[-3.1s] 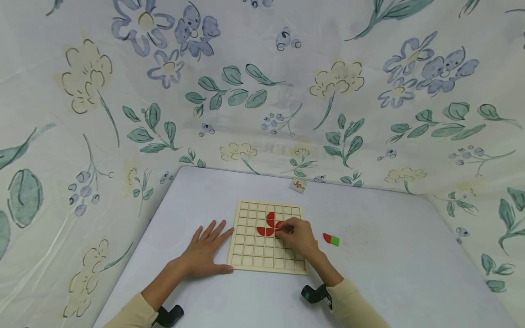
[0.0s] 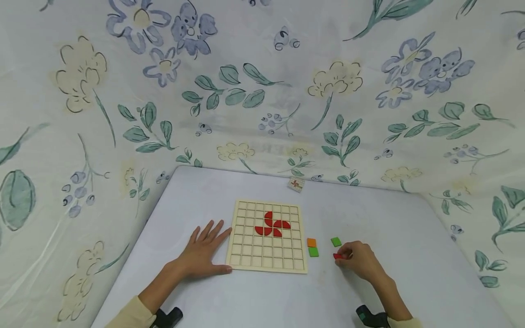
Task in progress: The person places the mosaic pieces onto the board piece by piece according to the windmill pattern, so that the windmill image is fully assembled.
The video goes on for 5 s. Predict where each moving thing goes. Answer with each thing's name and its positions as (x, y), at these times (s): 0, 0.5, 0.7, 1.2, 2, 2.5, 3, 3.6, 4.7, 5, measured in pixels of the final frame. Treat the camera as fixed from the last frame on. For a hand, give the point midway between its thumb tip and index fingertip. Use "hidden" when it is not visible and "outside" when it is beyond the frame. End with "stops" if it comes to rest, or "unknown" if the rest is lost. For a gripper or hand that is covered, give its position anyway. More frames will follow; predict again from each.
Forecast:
red quarter-circle mosaic piece: (338, 256) (332, 248) (321, 238) (304, 225) (278, 240) stops
right hand: (332, 259) (320, 248) (311, 238) (296, 225) (276, 239) (274, 241) (269, 240) (265, 243) stops

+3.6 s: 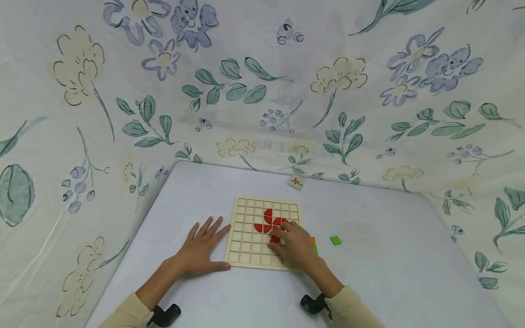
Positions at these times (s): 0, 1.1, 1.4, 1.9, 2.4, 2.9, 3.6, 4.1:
right hand: (264, 241) (267, 247) (266, 245) (267, 246) (270, 242) (286, 240) (311, 240) (306, 250)

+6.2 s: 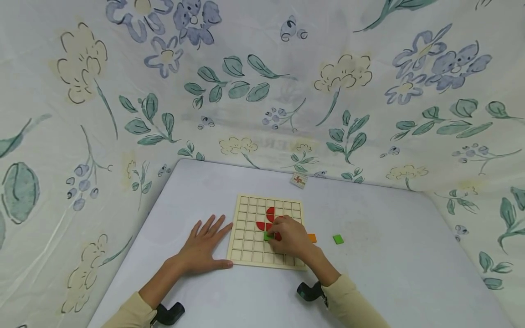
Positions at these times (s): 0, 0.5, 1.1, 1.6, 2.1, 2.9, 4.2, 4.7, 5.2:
orange square mosaic piece: (312, 238) (312, 238) (312, 238) (312, 239) (311, 240) (281, 247) (269, 247) stops
right hand: (263, 238) (265, 239) (288, 241) (306, 240) (306, 244) (275, 251) (267, 251) (288, 248) (314, 244)

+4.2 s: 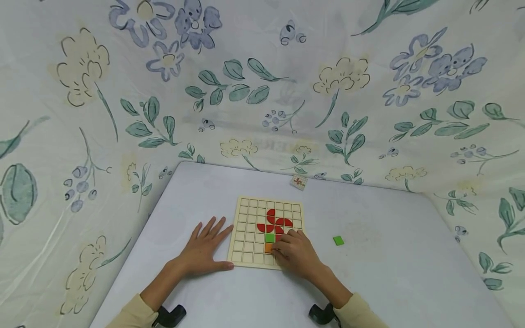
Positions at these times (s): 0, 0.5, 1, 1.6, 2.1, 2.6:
green square mosaic piece: (338, 241) (338, 241) (337, 242) (336, 243) (328, 245) (288, 258)
right hand: (267, 252) (288, 249) (314, 245) (327, 243) (319, 245) (280, 258)

